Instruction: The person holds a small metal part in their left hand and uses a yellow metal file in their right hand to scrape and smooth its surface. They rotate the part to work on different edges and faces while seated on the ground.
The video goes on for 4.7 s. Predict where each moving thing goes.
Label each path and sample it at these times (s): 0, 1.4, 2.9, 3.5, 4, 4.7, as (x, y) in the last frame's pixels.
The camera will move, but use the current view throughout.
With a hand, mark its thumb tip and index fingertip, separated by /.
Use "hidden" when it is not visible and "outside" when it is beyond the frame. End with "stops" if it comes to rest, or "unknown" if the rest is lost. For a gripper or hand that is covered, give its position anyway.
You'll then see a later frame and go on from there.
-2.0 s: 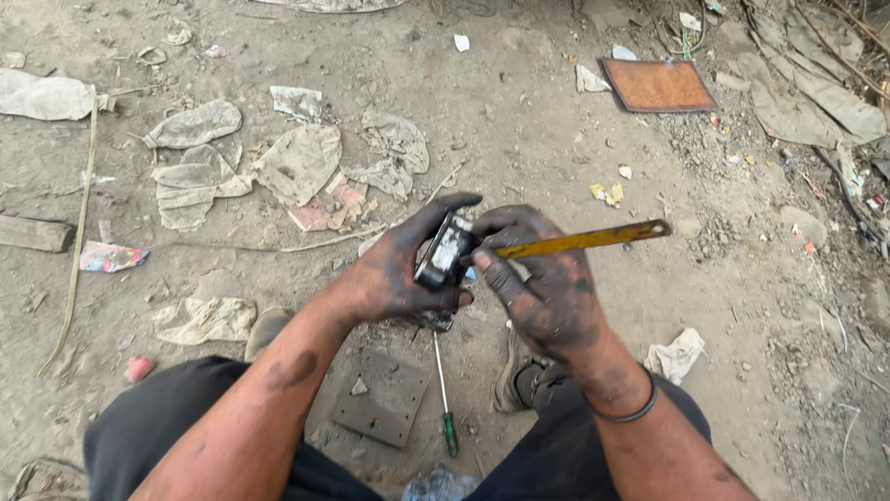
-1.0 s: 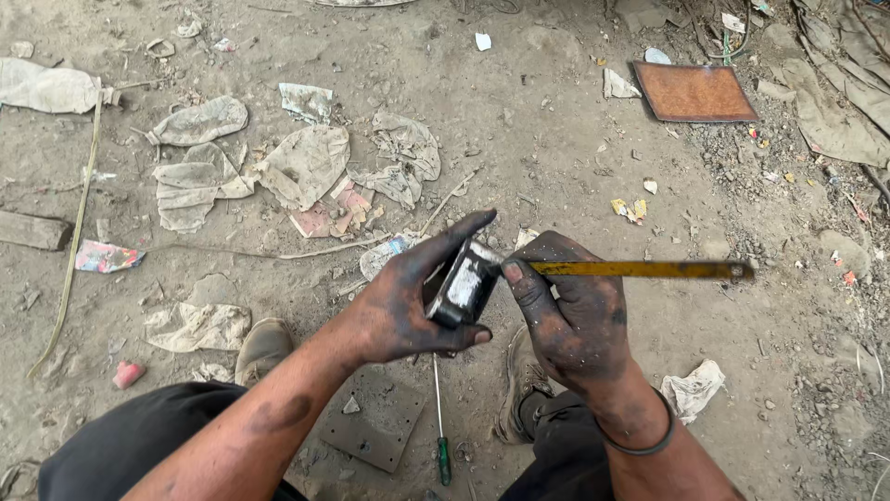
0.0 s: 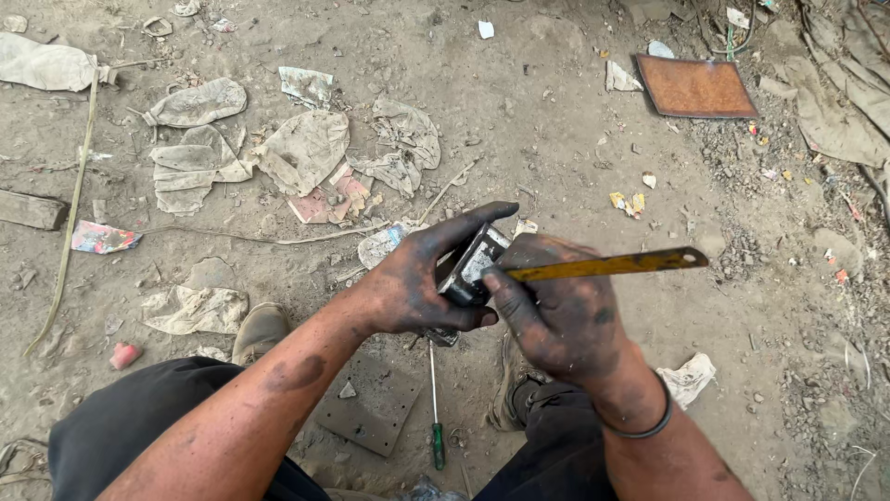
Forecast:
black and silver metal part: (473, 267) (477, 254) (486, 270) (482, 265) (475, 259) (483, 250)
yellow hacksaw blade: (595, 266) (664, 244) (661, 230) (654, 298) (638, 250) (583, 308)
left hand: (496, 325)/(517, 202) (500, 315)/(500, 191) (501, 329)/(519, 202) (488, 323)/(516, 207) (496, 318)/(513, 202) (502, 299)/(506, 194)
right hand: (495, 265)/(506, 272) (544, 243)/(544, 247) (539, 238)/(541, 243) (526, 245)/(533, 240) (526, 237)/(526, 237) (506, 253)/(503, 248)

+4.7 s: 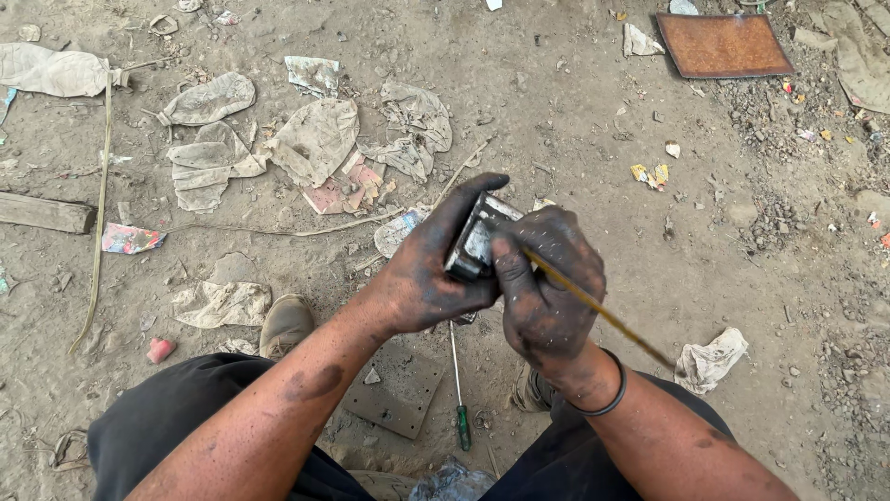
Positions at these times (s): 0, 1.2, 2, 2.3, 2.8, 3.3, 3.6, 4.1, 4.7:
yellow hacksaw blade: (587, 299) (609, 270) (574, 308) (576, 306) (583, 294) (545, 335) (537, 336) (552, 312) (543, 346)
left hand: (502, 291)/(502, 177) (490, 295)/(513, 190) (491, 302)/(515, 188) (491, 300)/(514, 190) (487, 299)/(515, 185) (500, 292)/(515, 175) (499, 294)/(513, 173) (486, 298)/(503, 176) (497, 301)/(508, 177)
right hand: (501, 243)/(498, 238) (512, 230)/(518, 225) (505, 233)/(514, 238) (498, 231)/(505, 244) (507, 222)/(515, 228) (474, 249)/(481, 259) (477, 251)/(487, 253) (495, 230)/(500, 244) (481, 250)/(489, 260)

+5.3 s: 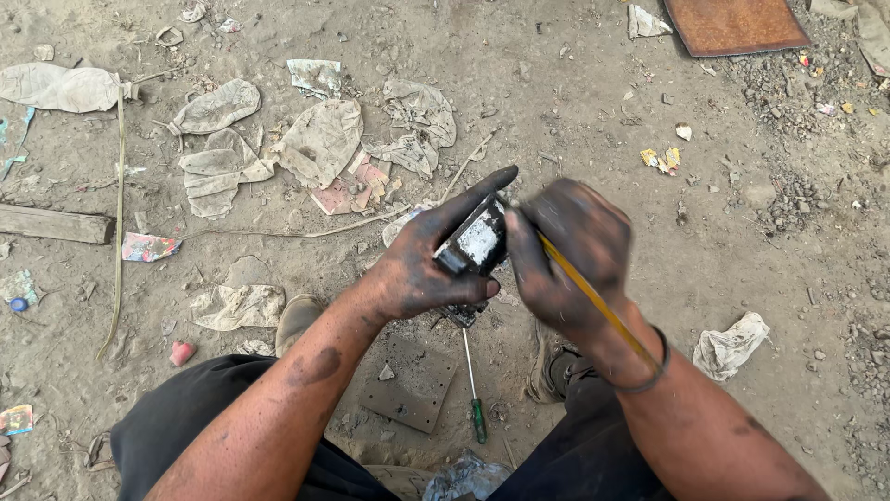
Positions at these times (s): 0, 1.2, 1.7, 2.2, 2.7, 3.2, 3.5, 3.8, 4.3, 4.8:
black and silver metal part: (476, 241) (477, 234) (471, 227) stops
yellow hacksaw blade: (584, 287) (602, 263) (595, 278) (587, 272) (594, 283) (595, 269) (534, 289) (543, 300) (602, 255) (606, 254)
left hand: (495, 286)/(511, 161) (498, 285)/(507, 164) (498, 281)/(508, 161) (494, 274)/(502, 156) (489, 278)/(505, 160) (498, 276)/(509, 157) (498, 277)/(507, 160) (514, 281)/(511, 155) (503, 276)/(508, 149) (491, 277)/(502, 162)
right hand: (515, 205)/(522, 218) (512, 226)/(507, 202) (488, 232)/(491, 221) (486, 227)/(493, 215) (490, 228)/(497, 218) (502, 217)/(503, 210) (483, 241)/(487, 230) (480, 245)/(482, 237) (499, 203)/(501, 213) (488, 219)/(489, 222)

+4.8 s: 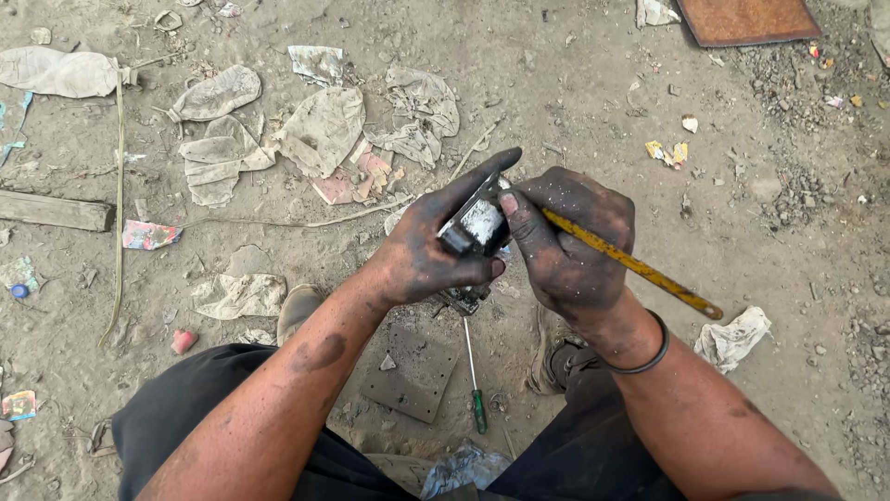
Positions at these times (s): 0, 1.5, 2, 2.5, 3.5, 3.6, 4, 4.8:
black and silver metal part: (478, 221) (501, 262) (498, 266) (497, 259) (497, 243) (502, 245) (507, 249) (507, 239)
yellow hacksaw blade: (612, 252) (725, 236) (691, 238) (686, 229) (661, 219) (667, 192) (652, 152) (652, 172)
left hand: (495, 274)/(508, 158) (525, 319)/(532, 190) (517, 318)/(530, 202) (524, 314)/(532, 191) (519, 290)/(524, 173) (520, 292)/(528, 176) (524, 295)/(529, 184) (527, 285)/(535, 169)
right hand: (493, 215)/(494, 219) (611, 175)/(601, 175) (562, 266)/(552, 249) (556, 257)/(543, 247) (535, 215)/(530, 205) (541, 201)/(542, 205) (524, 201)/(538, 214) (512, 187)/(531, 200)

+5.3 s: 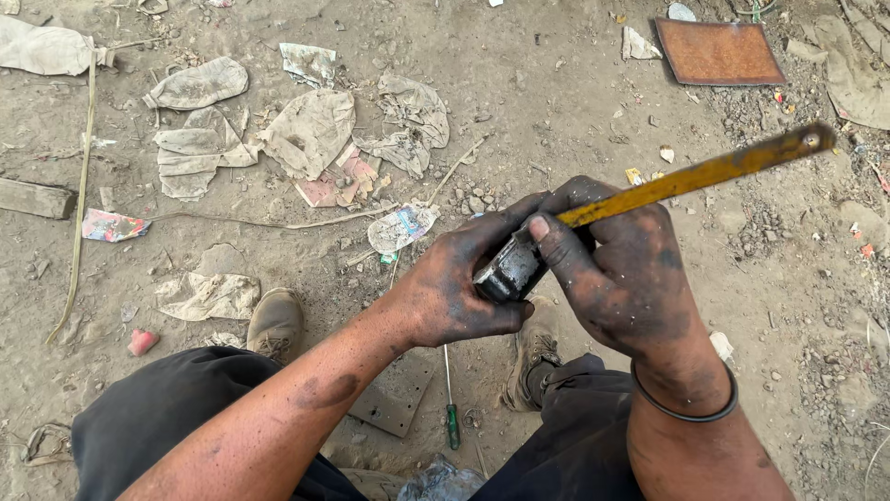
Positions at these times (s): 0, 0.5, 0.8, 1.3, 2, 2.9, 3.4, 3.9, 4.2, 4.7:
yellow hacksaw blade: (684, 181) (670, 185) (691, 167) (685, 203) (692, 157) (684, 187) (692, 154) (685, 162) (689, 169) (709, 174)
left hand: (524, 315)/(541, 192) (524, 311)/(539, 195) (529, 315)/(540, 219) (523, 310)/(530, 201) (532, 318)/(537, 213) (528, 301)/(528, 199) (532, 305)/(534, 213) (531, 306)/(534, 214) (531, 306)/(532, 226) (517, 320)/(525, 217)
right hand: (536, 227)/(532, 224) (521, 215)/(516, 219) (552, 200)/(554, 211) (548, 213)/(536, 210) (549, 210)/(545, 198) (542, 219)/(542, 219) (550, 210)/(544, 202) (534, 205)/(523, 198) (537, 196)/(540, 186) (572, 187)/(558, 185)

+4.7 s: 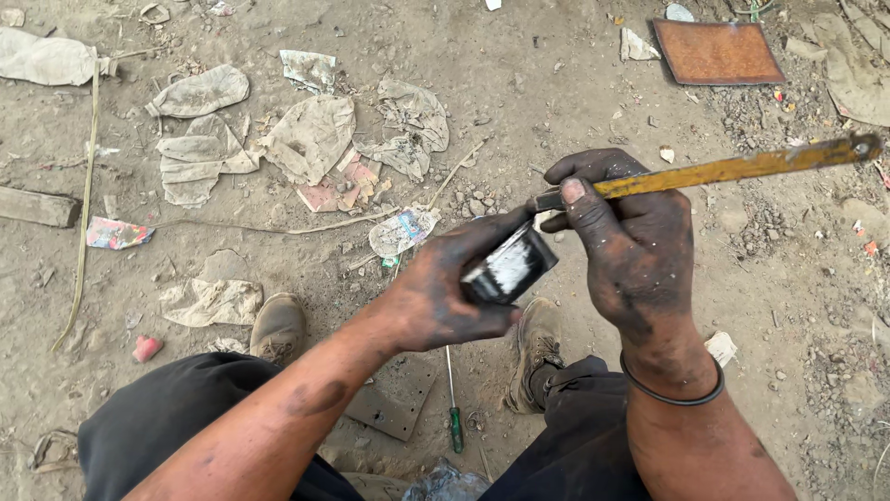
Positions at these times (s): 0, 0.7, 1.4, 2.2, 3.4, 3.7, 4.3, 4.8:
black and silver metal part: (509, 266) (460, 250) (446, 252) (441, 245) (441, 244) (449, 245) (441, 239) (449, 240)
yellow hacksaw blade: (706, 173) (682, 201) (623, 286) (564, 275) (602, 283) (610, 262) (565, 292) (612, 242)
left hand: (517, 320)/(524, 216) (459, 221)/(475, 203) (449, 191)/(457, 214) (435, 182)/(430, 217) (426, 181)/(415, 220) (439, 186)/(428, 219) (433, 175)/(422, 208) (442, 183)/(434, 206)
right hand: (569, 187)/(556, 185) (549, 209)/(535, 204) (502, 235)/(504, 225) (489, 226)/(495, 219) (490, 248)/(488, 229) (503, 221)/(505, 215) (481, 254)/(475, 238) (508, 205)/(509, 205)

